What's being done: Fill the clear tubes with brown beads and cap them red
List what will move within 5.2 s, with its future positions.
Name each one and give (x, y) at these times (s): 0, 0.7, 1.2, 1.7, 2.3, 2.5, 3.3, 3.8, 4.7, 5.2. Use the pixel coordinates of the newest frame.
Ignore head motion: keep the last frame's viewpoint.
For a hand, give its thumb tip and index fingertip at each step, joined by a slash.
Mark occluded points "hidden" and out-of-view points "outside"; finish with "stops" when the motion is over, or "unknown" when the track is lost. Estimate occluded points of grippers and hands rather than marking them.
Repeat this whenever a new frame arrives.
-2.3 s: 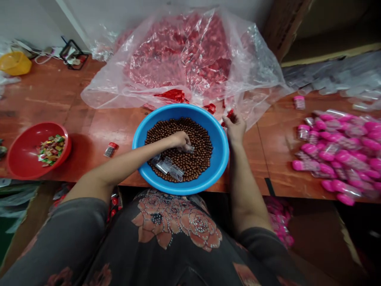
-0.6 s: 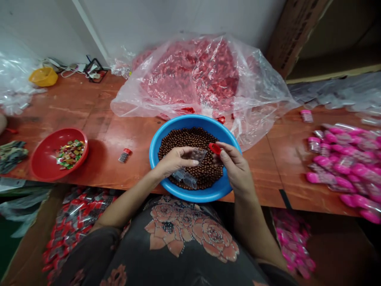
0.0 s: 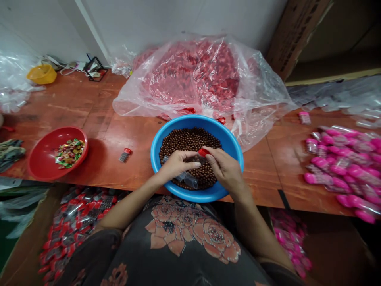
clear plastic tube: (197, 158) (192, 158) (198, 161) (195, 163) (193, 166) (194, 169) (195, 169) (188, 170) (120, 164) (129, 162)
red plastic cap: (204, 152) (197, 152) (203, 156) (199, 154) (198, 156) (200, 159) (197, 160) (189, 161) (124, 159) (133, 157)
left hand: (202, 166)/(207, 157) (199, 165)/(205, 156) (201, 169)/(206, 159) (193, 145)/(205, 157) (192, 149)/(200, 148) (195, 150)/(203, 151) (194, 148)/(198, 168) (188, 151)/(197, 151) (127, 162)/(124, 158) (179, 159)/(169, 163)
right hand: (207, 157)/(201, 148) (202, 167)/(199, 157) (208, 162)/(208, 155) (193, 171)/(203, 148) (196, 172)/(201, 158) (208, 162)/(205, 159) (191, 175)/(194, 153) (184, 179)/(188, 154) unknown

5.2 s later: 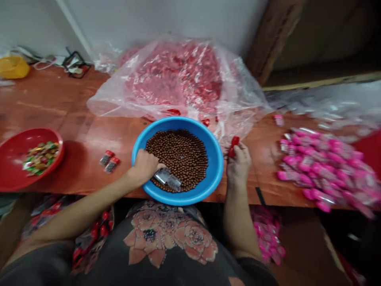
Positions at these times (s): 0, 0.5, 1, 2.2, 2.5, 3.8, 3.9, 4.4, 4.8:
clear plastic tube: (160, 168) (174, 151) (181, 154) (193, 159) (185, 158) (180, 162) (179, 162) (183, 169) (180, 173)
red plastic cap: (234, 146) (234, 161) (231, 167) (209, 154) (195, 153) (186, 157) (184, 157) (185, 161) (183, 163)
left hand: (162, 162)/(153, 165) (176, 156)/(177, 153) (180, 159)/(185, 151) (189, 169)/(192, 156) (185, 168)/(187, 156) (183, 169)/(188, 158) (184, 169)/(189, 159) (183, 150)/(196, 154) (182, 153)/(191, 151)
right hand: (236, 147)/(237, 143) (235, 160)/(231, 151) (235, 170)/(233, 158) (210, 157)/(207, 151) (198, 157)/(195, 149) (191, 171)/(188, 161) (184, 173)/(188, 158) (176, 176)/(188, 154) (189, 168)/(182, 159)

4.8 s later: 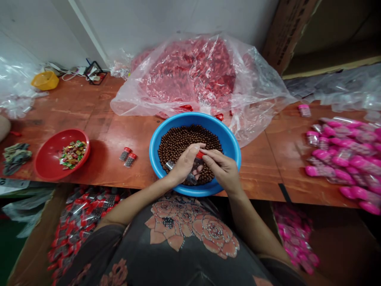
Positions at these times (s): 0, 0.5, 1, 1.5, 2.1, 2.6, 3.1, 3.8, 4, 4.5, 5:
clear plastic tube: (196, 164) (194, 162) (192, 162) (196, 160) (183, 157) (150, 148) (127, 142) stops
red plastic cap: (199, 155) (196, 153) (197, 153) (199, 150) (185, 146) (155, 144) (133, 142) stops
clear plastic tube: hidden hidden hidden hidden hidden hidden (178, 165) (184, 153) (190, 143) (207, 145) (216, 144)
red plastic cap: hidden hidden hidden hidden hidden hidden (220, 119) (274, 160) (265, 162) (257, 162) (254, 161)
left hand: (198, 144)/(207, 144) (196, 144)/(206, 145) (194, 143)/(204, 141) (194, 136)/(202, 158) (181, 135)/(189, 135) unknown
right hand: (205, 159)/(198, 150) (188, 173)/(196, 147) (199, 162)/(202, 153) (188, 169)/(200, 141) (188, 165)/(195, 134) (217, 117)/(216, 116) (220, 122)/(221, 122) (271, 163)/(272, 161) (265, 165)/(265, 161) (254, 166)/(259, 155) (257, 161)/(255, 155)

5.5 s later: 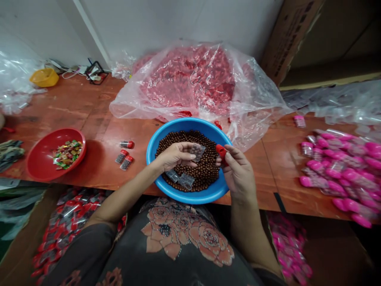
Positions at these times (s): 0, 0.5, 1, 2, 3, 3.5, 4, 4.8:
clear plastic tube: (198, 152) (196, 154) (194, 157) (184, 164) (188, 166) (154, 155) (134, 149) (134, 149)
red plastic cap: (221, 150) (203, 149) (200, 151) (188, 153) (192, 157) (139, 141) (138, 144) (138, 144)
clear plastic tube: (186, 180) (186, 180) (186, 180) (186, 180) (186, 180) (186, 180) (188, 181) (202, 161)
red plastic cap: hidden hidden hidden hidden hidden (219, 126) (224, 127) (256, 165)
left hand: (197, 159)/(202, 148) (196, 160)/(201, 150) (196, 155)/(199, 148) (179, 139)/(197, 146) (190, 151)/(195, 147) (142, 142)/(144, 138) (187, 177)/(190, 177) (203, 165)/(203, 162)
right hand: (225, 154)/(226, 147) (205, 153)/(199, 145) (189, 164)/(195, 148) (202, 153)/(198, 153) (179, 176)/(184, 152) (225, 129)/(226, 124) (222, 130)/(223, 126) (254, 167)/(264, 157)

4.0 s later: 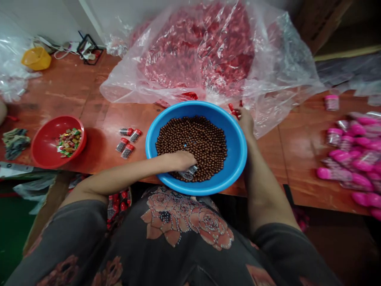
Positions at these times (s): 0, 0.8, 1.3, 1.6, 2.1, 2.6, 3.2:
clear plastic tube: (190, 171) (206, 150) (214, 151) (216, 148) (202, 146) (194, 147) (191, 153)
red plastic cap: (234, 111) (268, 156) (262, 163) (251, 155) (216, 142) (202, 140) (195, 142)
left hand: (189, 167)/(191, 167) (206, 154)/(207, 151) (209, 156)/(212, 151) (208, 152)/(213, 145) (201, 154)/(207, 143) (197, 154)/(203, 143) (194, 131)/(209, 139)
right hand: (231, 115)/(233, 110) (266, 159)/(279, 147) (259, 163)/(271, 161) (255, 160)/(260, 153) (223, 145)/(223, 137) (209, 149)/(203, 138) (188, 158)/(193, 138)

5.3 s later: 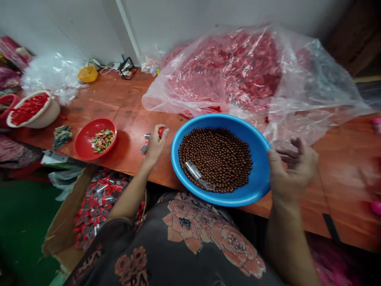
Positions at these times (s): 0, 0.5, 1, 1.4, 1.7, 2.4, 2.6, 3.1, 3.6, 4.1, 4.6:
red plastic cap: (161, 131) (160, 144) hidden hidden hidden hidden hidden hidden hidden hidden hidden
clear plastic tube: (193, 169) (193, 169) (193, 169) (196, 171) (206, 168) (200, 158) (201, 156) (221, 166) (237, 168) (251, 165) (238, 152)
red plastic cap: hidden hidden hidden hidden hidden hidden hidden hidden hidden (322, 170) (278, 153)
left hand: (169, 130)/(169, 127) (165, 145)/(162, 138) (120, 174)/(114, 166) (191, 164)/(195, 167) (202, 173)/(208, 168) (200, 160)/(204, 153) (204, 161)/(210, 157) (223, 172)/(224, 168) (239, 175)/(241, 170) (248, 171)/(257, 162) (236, 162)/(242, 150)
right hand: (267, 155)/(300, 138) (262, 162)/(289, 152) (280, 161)/(305, 154) (261, 162)/(259, 159) (221, 175)/(217, 165) (265, 153)/(275, 137) (291, 163)/(292, 151) (267, 165)/(265, 159) unknown

